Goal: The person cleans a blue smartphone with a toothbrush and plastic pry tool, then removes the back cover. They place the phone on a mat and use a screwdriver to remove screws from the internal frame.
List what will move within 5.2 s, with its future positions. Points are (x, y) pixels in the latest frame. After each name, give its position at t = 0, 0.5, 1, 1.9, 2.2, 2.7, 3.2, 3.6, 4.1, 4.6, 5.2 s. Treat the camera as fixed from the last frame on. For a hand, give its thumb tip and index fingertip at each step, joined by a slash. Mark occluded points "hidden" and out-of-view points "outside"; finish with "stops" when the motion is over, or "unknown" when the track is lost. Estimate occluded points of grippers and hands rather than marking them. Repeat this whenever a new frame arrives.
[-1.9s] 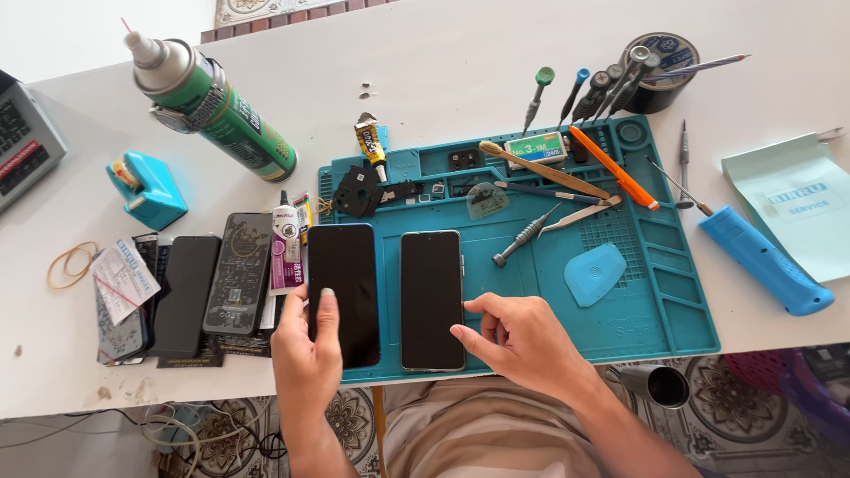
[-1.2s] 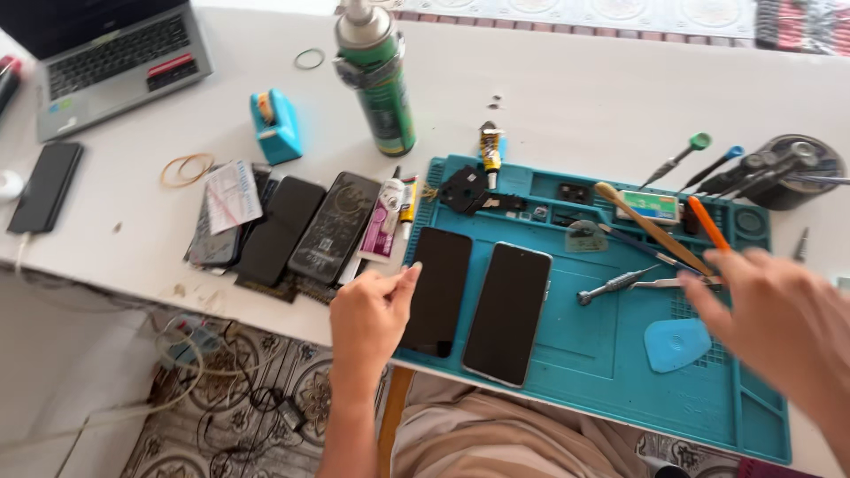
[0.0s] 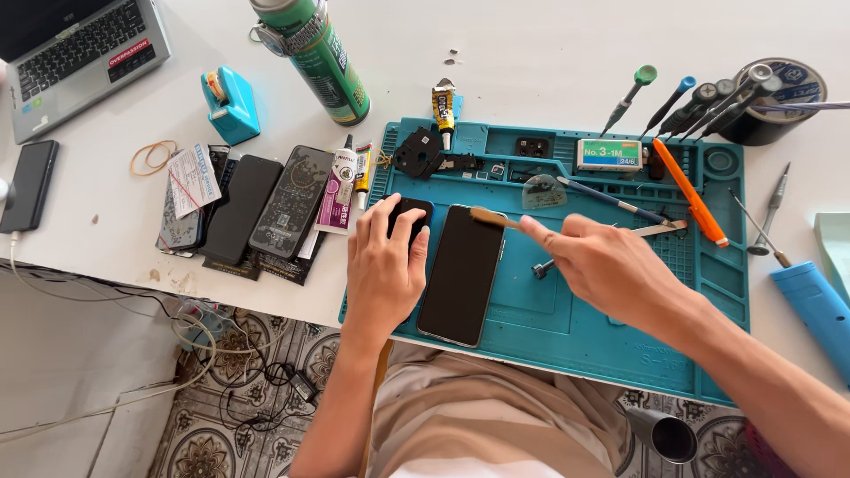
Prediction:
blue smartphone: (402, 250) (402, 250) (402, 250) (402, 250) (402, 250) (402, 250) (402, 250) (402, 250) (382, 247) (563, 262) (596, 220)
wooden toothbrush: (542, 232) (532, 295) (540, 274) (526, 321) (564, 236) (521, 265) (516, 243) (517, 259) (530, 229) (581, 173) (639, 136)
left hand: (427, 230)/(419, 211) (440, 236)/(423, 209) (442, 237)/(423, 210) (444, 238)/(422, 211) (445, 239)/(423, 212) (438, 234)/(423, 209) (433, 234)/(424, 210) (440, 252)/(360, 207) (400, 217)/(363, 208) (539, 252)/(534, 221) (495, 313)/(467, 243)
right hand: (553, 260)/(513, 224) (556, 305)/(510, 285) (564, 291)/(540, 279) (555, 331)/(509, 319) (579, 259)/(555, 238) (535, 292)/(502, 265) (545, 263)/(501, 231) (534, 280)/(494, 253) (539, 247)/(511, 221) (591, 216)/(574, 222) (635, 168)/(626, 197)

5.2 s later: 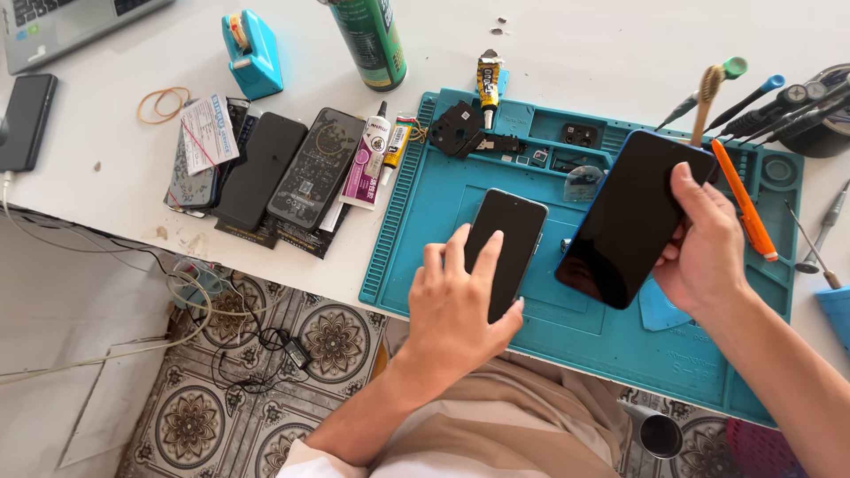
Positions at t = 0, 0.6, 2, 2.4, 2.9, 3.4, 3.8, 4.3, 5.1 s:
blue smartphone: (635, 219) (630, 226) (526, 279) (539, 277) (538, 281) (542, 281) (543, 282) (553, 292) (561, 297)
black smartphone with silver edge: (502, 255) (443, 233) (438, 240) stops
wooden toothbrush: (697, 135) (689, 139) (646, 177) stops
light blue plastic pry tool: (661, 305) (661, 305) (661, 305) (661, 305) (661, 305) (661, 305) (672, 307) (656, 251) (676, 262)
left hand: (518, 305)/(496, 230) (498, 258)/(449, 201) (488, 250)/(518, 231) (502, 242)/(521, 231) (500, 240)/(526, 230) (506, 240)/(530, 231) (507, 241)/(531, 232) (524, 271)/(532, 239) (567, 316)/(537, 246)
right hand: (684, 169)/(669, 198) (687, 172)/(666, 205) (678, 328)/(679, 285) (683, 328)/(666, 267) (662, 303)/(657, 248) (671, 338)/(659, 272) (675, 333)/(688, 284) (601, 276)/(592, 270) (600, 279)/(598, 272)

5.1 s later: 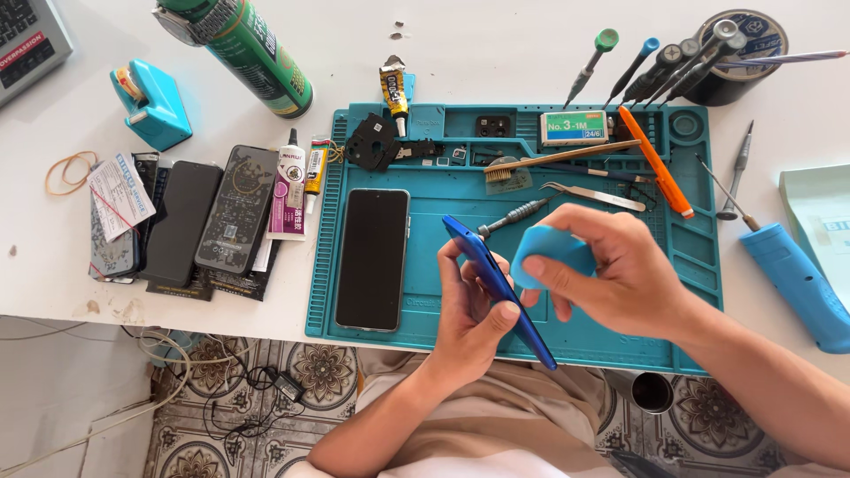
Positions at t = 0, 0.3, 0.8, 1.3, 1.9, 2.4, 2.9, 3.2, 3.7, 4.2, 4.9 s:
blue smartphone: (499, 292) (507, 298) (510, 296) (528, 291) (525, 295) (533, 300) (514, 300) (516, 301) stops
light blue plastic pry tool: (552, 258) (561, 260) (566, 261) (588, 259) (584, 264) (571, 260) (561, 254) (568, 251) (577, 251) (556, 262) (578, 248)
left hand: (514, 308)/(478, 242) (532, 334)/(484, 246) (536, 326)/(486, 244) (550, 319)/(494, 224) (546, 324)/(493, 229) (549, 322)/(508, 239) (523, 303)/(494, 247) (529, 306)/(498, 242) (538, 318)/(499, 247) (536, 303)/(498, 244) (541, 309)/(508, 249)
right hand: (536, 266)/(534, 259) (541, 269)/(540, 261) (546, 273)/(546, 266) (572, 266)/(582, 271) (564, 268)/(577, 286) (550, 259)/(559, 280) (536, 249)/(530, 254) (538, 251)/(544, 266) (542, 257)/(554, 275) (531, 258)/(549, 270) (546, 250)/(552, 269)

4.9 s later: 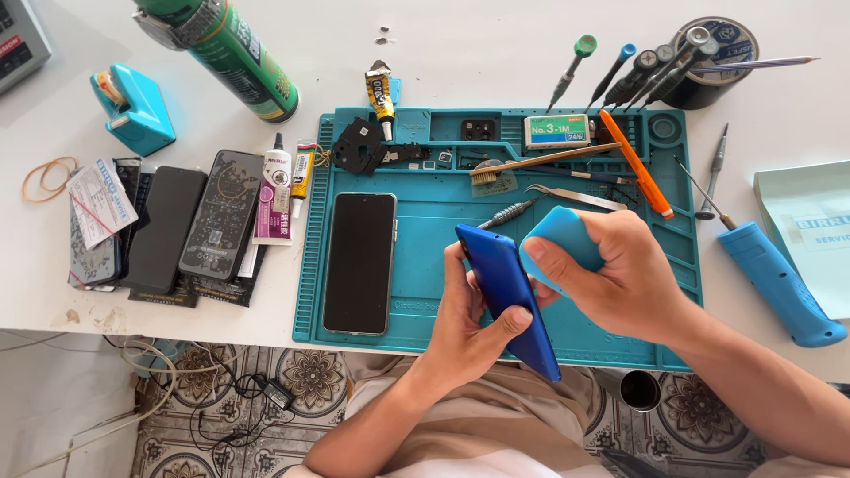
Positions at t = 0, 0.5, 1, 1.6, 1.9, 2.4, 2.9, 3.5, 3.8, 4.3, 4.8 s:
blue smartphone: (509, 301) (502, 302) (515, 286) (508, 286) (503, 274) (476, 280) (414, 254) (468, 273) (393, 267) (420, 262) (430, 256)
light blue plastic pry tool: (560, 248) (551, 254) (554, 236) (545, 254) (547, 239) (534, 261) (498, 317) (540, 233) (490, 295) (502, 276) (502, 276)
left hand: (527, 309)/(495, 251) (519, 307)/(490, 249) (560, 354)/(454, 212) (549, 346)/(446, 215) (527, 324)/(454, 214) (492, 314)/(466, 237) (416, 267)/(415, 235) (490, 303)/(471, 262) (385, 267)/(411, 269) (411, 268)/(431, 261) (413, 262)/(426, 235)
right hand: (531, 251)/(538, 269) (520, 256)/(529, 272) (536, 225)/(545, 246) (523, 250)/(542, 270) (530, 226)/(529, 251) (518, 253)/(516, 271) (466, 321)/(481, 326) (517, 217)/(514, 245) (472, 303)/(502, 286) (495, 217)/(490, 194) (487, 217)/(486, 183)

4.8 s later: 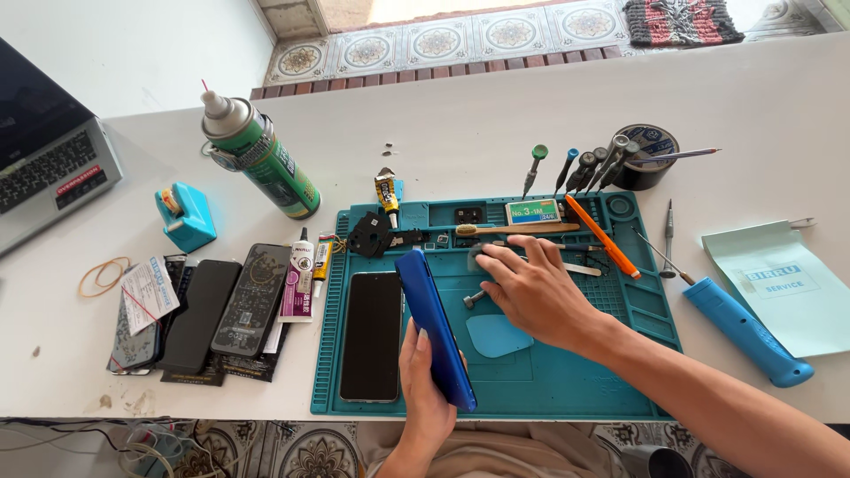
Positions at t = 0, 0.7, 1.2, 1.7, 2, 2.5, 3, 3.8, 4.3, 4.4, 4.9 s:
thin translucent pry card: (483, 256) (488, 258) (496, 269) (500, 266) (487, 303) (493, 313) (490, 322) (484, 314) (485, 299) stops
left hand: (419, 335)/(431, 310) (422, 337)/(421, 314) (437, 332)/(440, 309) (440, 333)/(438, 308) (439, 330)/(442, 310) (435, 331)/(436, 311) (438, 330)/(443, 312) (437, 331)/(443, 315) (444, 334)/(445, 312) (450, 335)/(448, 312) (452, 336)/(450, 318)
right hand: (484, 289)/(480, 260) (484, 294)/(491, 287) (485, 287)/(479, 272) (493, 272)/(500, 274) (479, 311)/(492, 311) (496, 332)/(480, 310) (477, 328)/(478, 312) (484, 316)/(475, 310) (495, 303)/(487, 261) (498, 304)/(485, 264) (497, 301)/(485, 291)

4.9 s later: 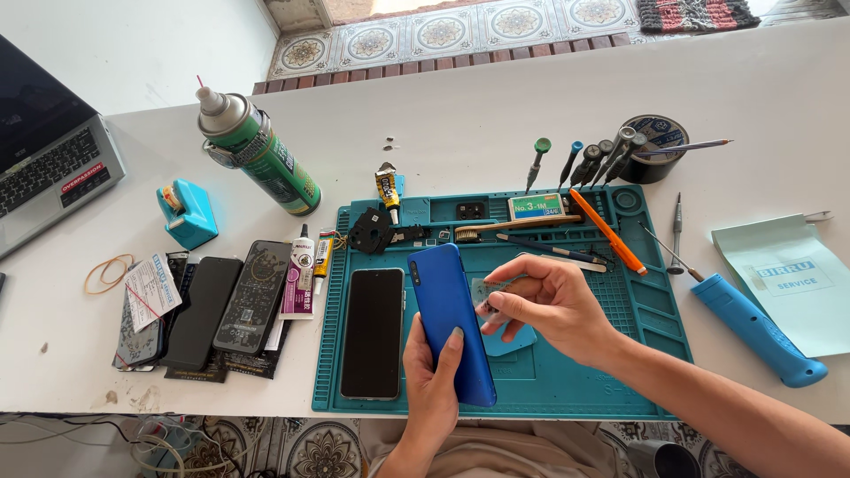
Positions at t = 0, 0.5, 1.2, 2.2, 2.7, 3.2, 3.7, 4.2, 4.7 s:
blue smartphone: (452, 324) (457, 320) (448, 322) (447, 337) (449, 338) (432, 331) (427, 321) (437, 312) (439, 314)
thin translucent pry card: (487, 300) (497, 297) (491, 335) (487, 365) (489, 376) (476, 392) (476, 381) (496, 364) (497, 373)
left hand: (455, 332)/(453, 315) (469, 333)/(461, 320) (454, 331)/(454, 317) (458, 347)/(453, 313) (460, 348)/(456, 319) (434, 336)/(440, 320) (426, 330)/(429, 308) (445, 324)/(446, 316) (447, 325)/(451, 318)
right hand: (500, 298)/(488, 287) (501, 297)/(497, 301) (486, 334)/(498, 350) (487, 388)/(510, 410) (499, 401)/(514, 419) (477, 409)/(489, 411) (477, 397)/(482, 393) (493, 378)/(499, 394) (496, 389)/(504, 401)

